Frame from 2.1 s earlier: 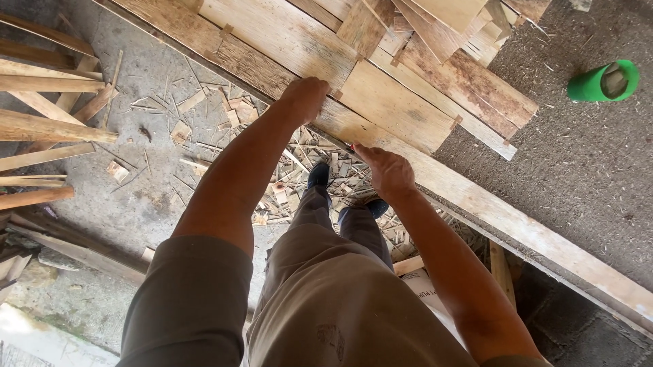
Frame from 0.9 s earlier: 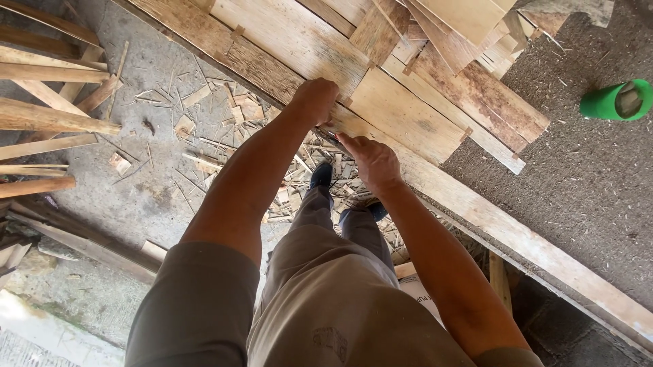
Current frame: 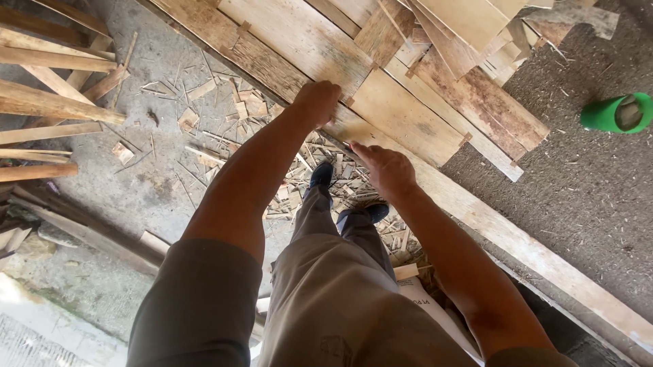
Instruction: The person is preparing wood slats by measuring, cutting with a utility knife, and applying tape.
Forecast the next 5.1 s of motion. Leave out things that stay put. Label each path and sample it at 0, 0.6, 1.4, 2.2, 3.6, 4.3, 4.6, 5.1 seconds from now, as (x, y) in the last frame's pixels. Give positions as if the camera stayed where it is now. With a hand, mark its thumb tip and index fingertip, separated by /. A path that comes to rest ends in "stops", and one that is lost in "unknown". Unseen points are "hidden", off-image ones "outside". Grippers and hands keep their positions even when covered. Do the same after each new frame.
red utility knife: (351, 146) (381, 164) (339, 138) (347, 142) (426, 154) (441, 152) (438, 157) (429, 157)
left hand: (328, 121)/(330, 103) (329, 125)/(332, 105) (328, 126)/(330, 104) (329, 120)/(328, 104) (324, 113)/(325, 102) (334, 135)/(331, 133) (334, 135)/(336, 138) (311, 136)/(317, 142)
right hand: (379, 168)/(353, 144) (410, 184)/(383, 161) (363, 149)/(340, 132) (371, 159)/(344, 138) (411, 177)/(431, 149) (429, 164)/(443, 168) (427, 167)/(441, 172) (419, 170)/(432, 176)

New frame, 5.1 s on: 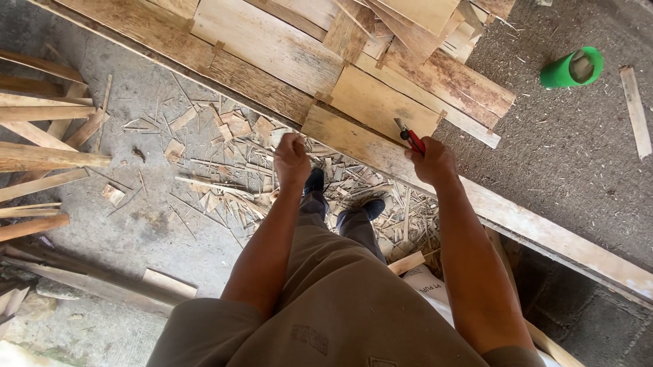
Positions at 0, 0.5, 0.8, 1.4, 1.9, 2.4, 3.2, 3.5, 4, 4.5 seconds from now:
long pale wood slat: (480, 200) (476, 198) (476, 198) (471, 196) (471, 195) (480, 197) (505, 198) (506, 201) (514, 206) (518, 208)
red utility knife: (412, 140) (413, 139) (413, 139) (409, 138) (409, 139) (445, 164) (510, 196) (508, 197) (568, 241) (560, 245)
left hand: (296, 138)/(303, 143) (305, 143)/(296, 139) (307, 138)/(306, 141) (246, 117)/(249, 123) (296, 140)/(302, 122) (326, 146)/(316, 122) (372, 180)/(373, 145) (375, 182)/(372, 148) (435, 180)/(447, 160) (454, 181)/(462, 170)
right hand: (405, 153)/(418, 157) (406, 151)/(417, 154) (405, 151)/(417, 154) (403, 153)/(416, 155) (402, 153)/(414, 155) (446, 168)/(444, 165) (515, 205)/(522, 189) (512, 205)/(521, 188) (558, 236)/(563, 232) (546, 239)/(552, 236)

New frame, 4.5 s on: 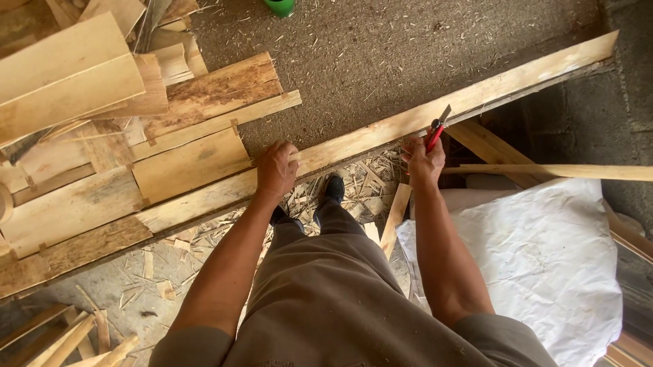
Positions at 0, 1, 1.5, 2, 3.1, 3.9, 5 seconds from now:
long pale wood slat: (369, 137) (450, 147) (498, 154) (388, 159) (387, 154) (382, 150) (381, 145)
red utility knife: (436, 131) (502, 110) (546, 96) (421, 215) (374, 62) (354, 39) (351, 33)
left hand: (297, 165)/(294, 152) (333, 162)/(328, 140) (331, 170)/(325, 154) (373, 110)/(366, 74) (369, 122)/(364, 67) (366, 119)/(361, 64) (364, 116)/(360, 62)

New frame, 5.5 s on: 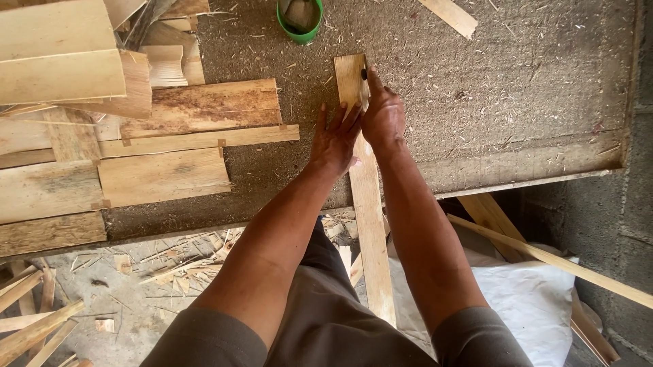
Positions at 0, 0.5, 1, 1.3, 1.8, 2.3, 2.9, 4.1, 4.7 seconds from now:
red utility knife: (364, 75) (365, 79) (365, 86) (366, 90) (369, 100) (368, 111) (375, 147) (387, 111) (380, 121)
right hand: (375, 107)/(372, 68) (370, 108)/(371, 71) (382, 116)/(373, 79) (386, 126)/(375, 86) (389, 131)/(377, 99) (384, 134)/(374, 103) (390, 163)/(379, 139) (397, 130)/(389, 106) (390, 138)/(383, 115)

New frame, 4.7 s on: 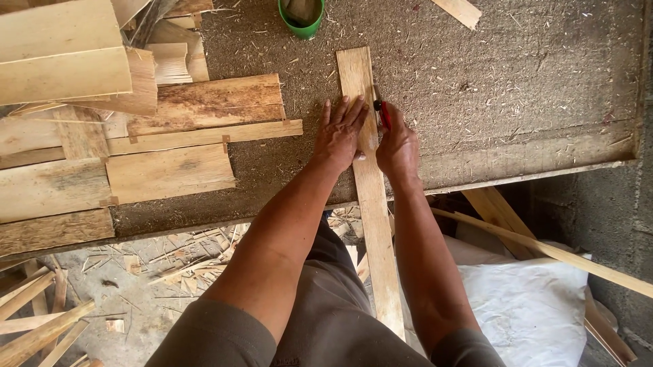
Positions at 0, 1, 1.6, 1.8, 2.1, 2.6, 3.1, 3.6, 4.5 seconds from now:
long pale wood slat: (371, 192) (370, 192) (372, 192) (373, 198) (374, 204) (401, 209) (508, 204) (396, 130) (316, 188)
red utility knife: (382, 110) (400, 81) (474, 138) (509, 218) (448, 253) (433, 269) (573, 206) (491, 200) (427, 196)
thin wood sliver: hidden (372, 80) (457, 166) (487, 196) (427, 219) hidden hidden hidden hidden
left hand: (364, 163)/(366, 102) (364, 160)/(366, 102) (365, 160)/(368, 101) (363, 160)/(368, 103) (362, 161)/(367, 104) (371, 165)/(355, 115) (338, 296)/(343, 253) (262, 263)/(230, 218) (163, 236)/(153, 201)
right hand: (392, 126)/(385, 105) (384, 109)/(384, 108) (444, 159)/(451, 155) (470, 222)/(473, 226) (427, 272)/(428, 264) (421, 291)/(417, 292) (597, 130)/(567, 149) unknown

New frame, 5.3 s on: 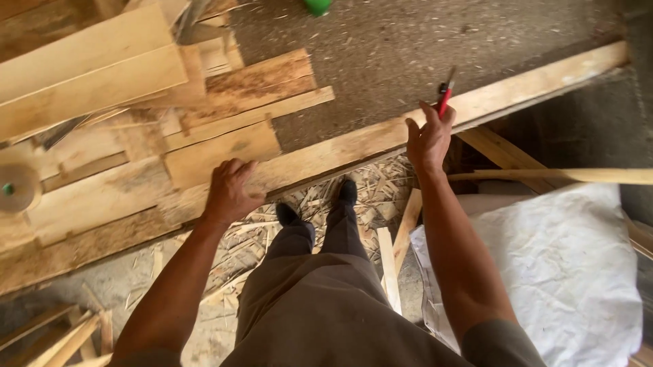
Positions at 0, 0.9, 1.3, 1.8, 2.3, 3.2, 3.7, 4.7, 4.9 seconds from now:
long pale wood slat: (383, 138) (360, 147) (361, 149) (362, 147) (360, 147) (353, 144) (355, 143) (352, 138) (352, 138)
red utility knife: (445, 97) (389, 105) (394, 108) (389, 115) (382, 108) (302, 106) (307, 104) (329, 137) (336, 138)
brown tape roll: (12, 189) (12, 189) (12, 189) (12, 189) (12, 189) (12, 189) (12, 189) outside (6, 152)
left hand: (261, 198)/(253, 161) (266, 185)/(260, 154) (219, 195)/(191, 189) (220, 198)/(191, 199) (216, 199)/(194, 197) (213, 192)/(179, 170) (210, 191)/(177, 169) (55, 160)/(14, 146) (52, 157)/(8, 143)
right hand: (408, 122)/(424, 102) (376, 136)/(383, 128) (379, 137)/(383, 128) (376, 149)/(382, 125) (361, 138)/(368, 127) (287, 135)/(297, 138) (291, 131)/(299, 133) (316, 162)/(319, 160) (323, 163)/(326, 161)

